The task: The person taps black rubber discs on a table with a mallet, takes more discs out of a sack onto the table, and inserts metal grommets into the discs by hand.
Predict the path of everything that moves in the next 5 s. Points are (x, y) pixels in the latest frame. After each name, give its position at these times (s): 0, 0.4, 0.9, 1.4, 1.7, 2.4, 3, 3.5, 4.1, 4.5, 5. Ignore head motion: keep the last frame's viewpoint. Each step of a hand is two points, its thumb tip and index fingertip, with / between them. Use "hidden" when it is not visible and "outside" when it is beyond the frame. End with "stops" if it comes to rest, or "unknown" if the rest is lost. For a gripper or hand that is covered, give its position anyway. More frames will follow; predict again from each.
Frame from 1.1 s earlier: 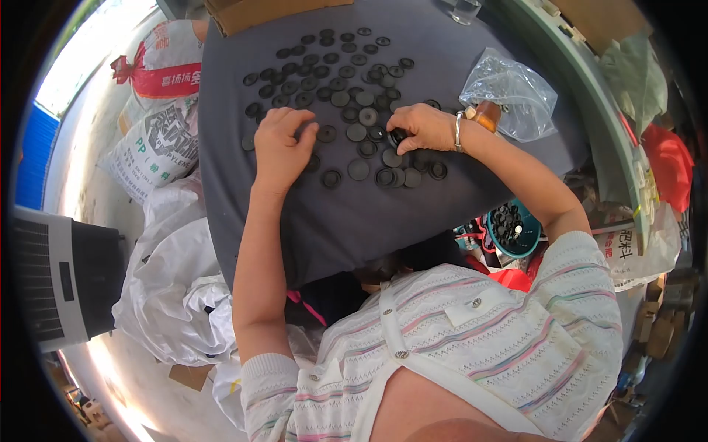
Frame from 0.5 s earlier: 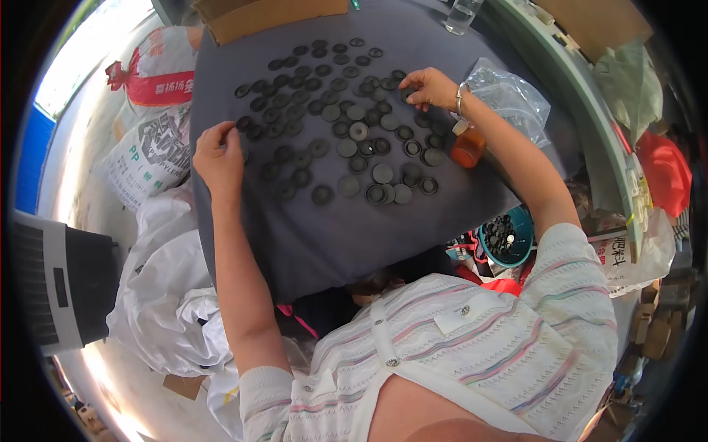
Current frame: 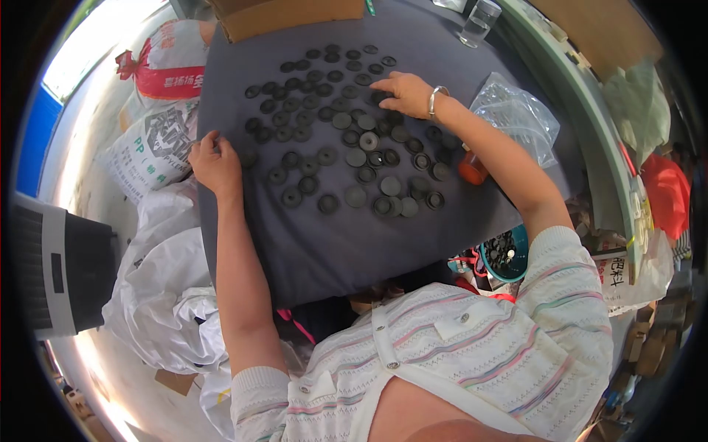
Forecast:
black rubber disc: (368, 140) (368, 140) (368, 140) (368, 140) (364, 119) (400, 78) hidden hidden hidden hidden hidden
black rubber disc: (355, 157) (355, 157) (355, 157) (355, 157) (355, 157) (355, 157) (355, 157) (355, 157) (355, 157) (349, 162) (340, 169)
right hand: (385, 106)/(376, 89) (400, 74)/(398, 62) (375, 98)/(367, 88) (367, 123)/(364, 109) (363, 123)/(361, 111) (402, 78)/(402, 72) (390, 93)/(388, 85) (324, 131)/(321, 116) (366, 141)/(360, 132) (345, 169)/(341, 160) (339, 175)/(344, 166)

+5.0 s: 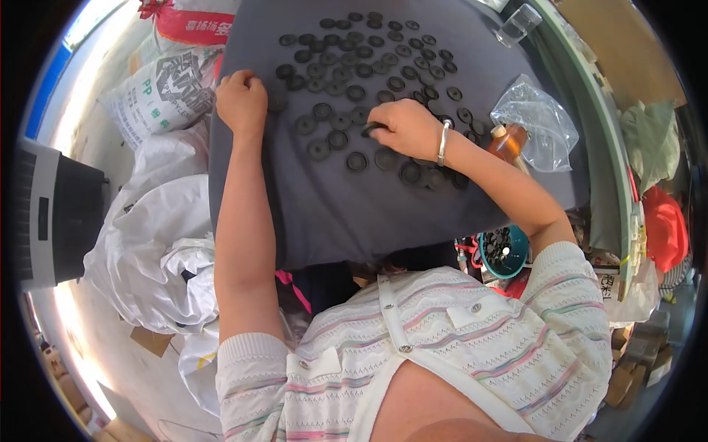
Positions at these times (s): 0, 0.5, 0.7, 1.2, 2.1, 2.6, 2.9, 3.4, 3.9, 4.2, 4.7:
black rubber disc: (373, 129) (409, 102) hidden hidden hidden hidden hidden hidden hidden hidden hidden
black rubber disc: hidden (412, 127) (412, 127) (412, 127) (408, 252) (418, 125) hidden hidden hidden hidden hidden
left hand: (250, 79)/(251, 74) (251, 79)/(251, 74) (250, 79)/(251, 74) (250, 80)/(250, 74) (249, 79)/(250, 74) (249, 80)/(249, 73) (250, 78)/(250, 72) (419, 172)/(432, 161) (410, 193)/(417, 186) (407, 199)/(413, 192) (429, 186)/(436, 173)
right hand: (374, 134)/(379, 126) (410, 108)/(406, 98) (395, 109)/(388, 98) (429, 134)/(426, 117) (431, 263)/(414, 241) (420, 131)/(415, 111) (421, 156)/(421, 139) (426, 154)/(427, 139) (433, 152)/(428, 136) (435, 151)/(428, 139) (440, 192)/(442, 181)

